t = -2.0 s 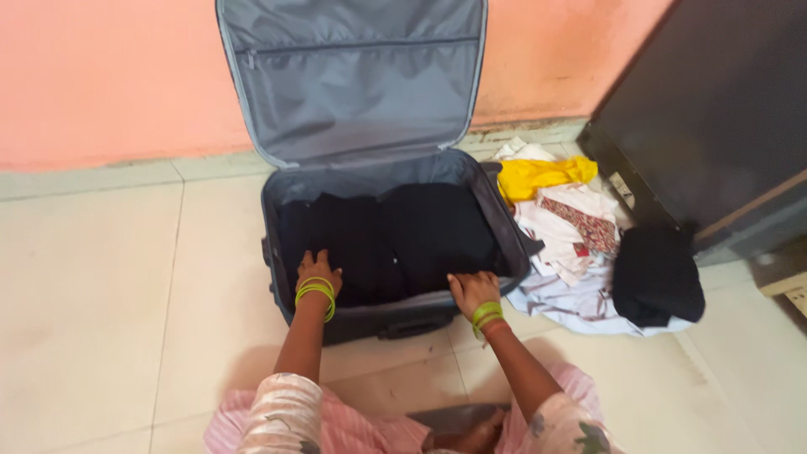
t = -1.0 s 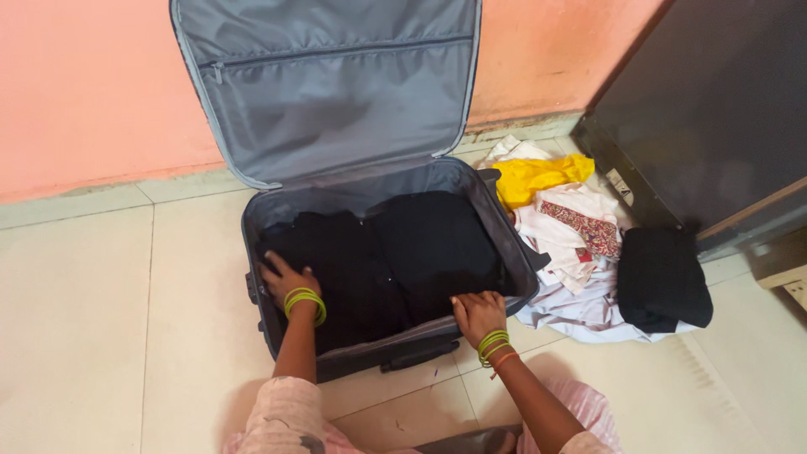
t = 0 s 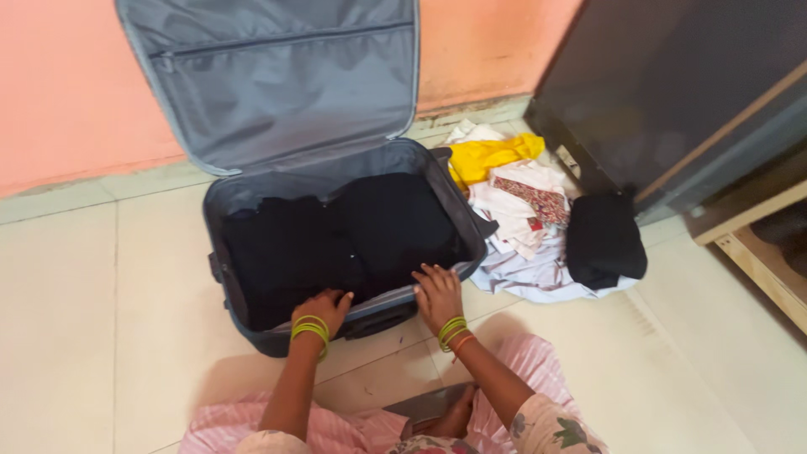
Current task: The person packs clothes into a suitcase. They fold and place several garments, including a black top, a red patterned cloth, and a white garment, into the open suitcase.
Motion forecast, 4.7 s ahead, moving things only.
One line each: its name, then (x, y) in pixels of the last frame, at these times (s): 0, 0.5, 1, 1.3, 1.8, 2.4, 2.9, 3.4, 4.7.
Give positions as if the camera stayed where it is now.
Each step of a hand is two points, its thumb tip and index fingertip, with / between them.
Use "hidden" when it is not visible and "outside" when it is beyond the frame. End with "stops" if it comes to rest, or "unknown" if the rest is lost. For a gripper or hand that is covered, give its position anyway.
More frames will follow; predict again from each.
black trousers: (604, 240) (604, 240) (610, 234) (605, 222) (514, 235) (575, 132) (355, 266) (353, 248) (353, 248)
left hand: (351, 296)/(341, 294) (353, 310)/(337, 289) (334, 324)/(336, 298) (335, 323)/(337, 297) (335, 324)/(339, 295) (351, 278)/(335, 269) (318, 274)/(317, 273) (320, 312)/(318, 297) (315, 341)/(314, 328)
right hand: (417, 290)/(417, 274) (508, 262)/(529, 240) (610, 229)/(609, 239) (600, 197)/(613, 191) (530, 222)/(558, 216) (653, 37)/(658, 35) (334, 252)/(310, 216) (432, 296)/(434, 274) (436, 307)/(441, 263)

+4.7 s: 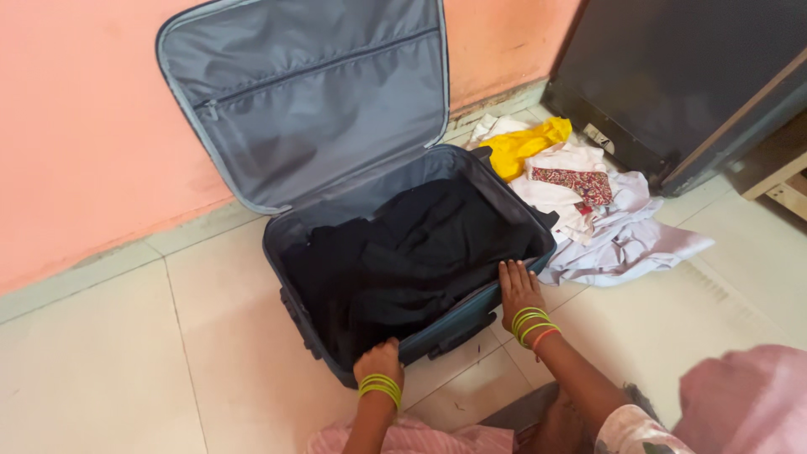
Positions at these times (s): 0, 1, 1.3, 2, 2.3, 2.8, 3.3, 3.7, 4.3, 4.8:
black trousers: (410, 262) (410, 262) (418, 268) (414, 287) (427, 306) (429, 312) (420, 146) (471, 106) (434, 261) (425, 260)
left hand: (398, 363)/(394, 351) (387, 372)/(385, 351) (390, 373)/(387, 356) (464, 332)/(433, 311) (484, 375)/(471, 357) (443, 330)/(401, 299) (317, 116)/(295, 102) (357, 118)/(343, 92) (360, 371)/(358, 337) (360, 384)/(358, 361)
right hand: (509, 307)/(505, 262) (506, 242)/(493, 214) (512, 252)/(512, 231) (460, 320)/(435, 315) (455, 306)/(437, 275) (443, 279)/(429, 262) (544, 40)/(543, 50) outside (519, 259)/(496, 241) (505, 214)/(483, 218)

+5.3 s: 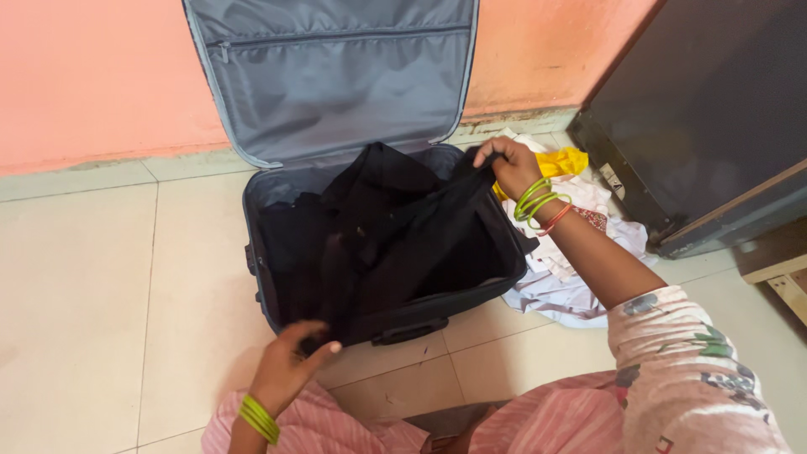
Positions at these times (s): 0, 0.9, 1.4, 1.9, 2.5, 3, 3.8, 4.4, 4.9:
black trousers: (391, 240) (392, 164) (417, 138) (463, 172) (426, 229) (411, 213) (393, 155) (371, 86) (351, 163)
left hand: (338, 339)/(322, 314) outside/(375, 0) (342, 95)/(325, 70) (370, 124)/(376, 95) (420, 152)/(411, 78) (393, 79)/(372, 66) unknown
right hand: (496, 165)/(479, 165) (426, 251)/(429, 181) (628, 90)/(633, 69) outside (435, 143)/(436, 118) (429, 169)/(439, 117) (430, 186)/(452, 175) (588, 100)/(599, 94) (571, 171)/(587, 160)

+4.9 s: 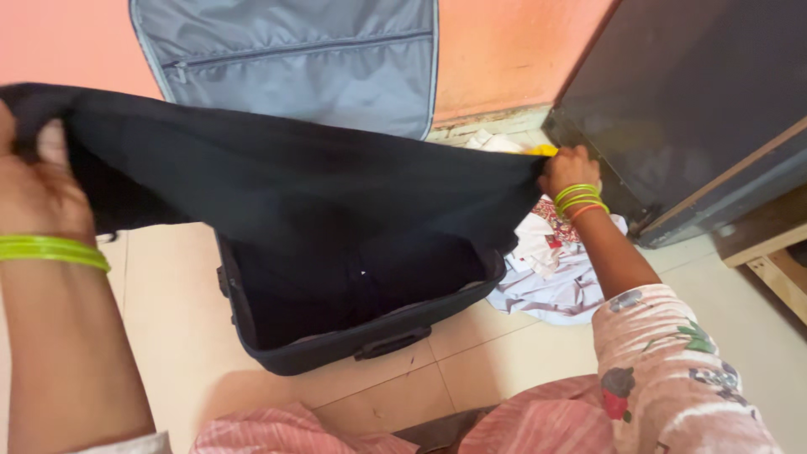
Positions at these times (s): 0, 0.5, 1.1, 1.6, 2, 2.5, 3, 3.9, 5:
black trousers: (322, 183) (346, 223) (347, 274) (357, 283) (352, 285) (357, 267) (346, 290) (341, 204) (328, 273)
left hand: outside/(4, 97) (119, 300)/(105, 288) (204, 361)/(172, 350) (194, 374)/(175, 356) (193, 369)/(170, 362) (199, 375)/(184, 362) (214, 394)/(205, 372) (45, 214)/(36, 204) (161, 325)/(147, 302)
right hand: (544, 174)/(558, 162) (559, 209)/(564, 204) (531, 248)/(523, 260) (552, 234)/(563, 216) (566, 237)/(567, 239) (570, 201)/(577, 182) (552, 259)/(520, 283) (588, 133)/(599, 122) (465, 179)/(454, 139)

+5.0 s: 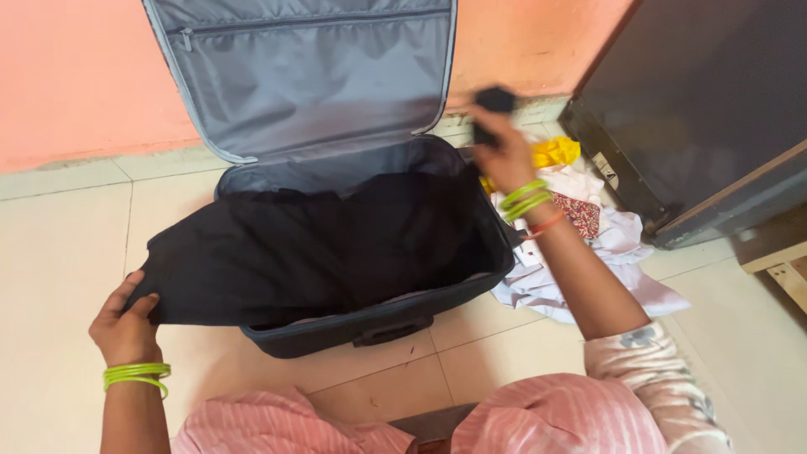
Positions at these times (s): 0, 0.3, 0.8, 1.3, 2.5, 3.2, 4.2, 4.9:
black trousers: (328, 252) (306, 257) (299, 259) (300, 259) (279, 257) (262, 257) (371, 159) (354, 225)
left hand: (156, 298)/(142, 274) (159, 304)/(145, 280) (196, 285)/(177, 264) (263, 269)/(250, 237) (166, 310)/(153, 340) (180, 274)/(188, 269) (305, 106)/(323, 103) (261, 244)/(265, 246)
right hand: (475, 159)/(465, 115) (386, 220)/(353, 185) (429, 285)/(425, 271) (432, 289)/(430, 281) (433, 289)/(430, 281) (433, 289)/(431, 283) (469, 248)/(430, 247) (458, 215)/(476, 190)

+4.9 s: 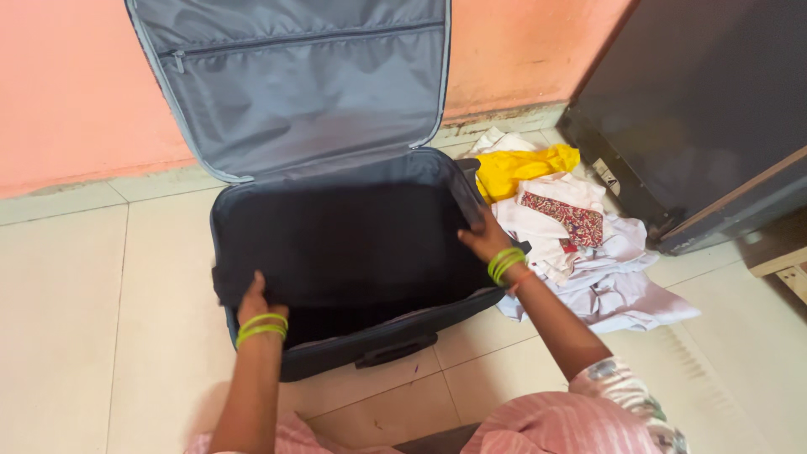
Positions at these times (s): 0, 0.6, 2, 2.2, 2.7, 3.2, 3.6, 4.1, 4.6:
black trousers: (353, 246) (342, 252) (394, 241) (397, 244) (397, 238) (393, 239) (392, 249) (363, 236) (294, 279)
left hand: (258, 269)/(263, 270) (263, 271)/(251, 282) (410, 304)/(400, 265) (410, 308)/(399, 265) (404, 289)/(398, 266) (371, 275)/(338, 258) (366, 277)/(339, 274) (336, 262)/(316, 258) (269, 298)/(222, 258)
right hand: (458, 234)/(476, 208) (465, 286)/(460, 272) (448, 280)/(455, 260) (431, 264)/(454, 233) (424, 261)/(447, 239) (415, 261)/(422, 221) (419, 265)/(421, 228) (406, 258)/(405, 217) (385, 273)/(366, 226)

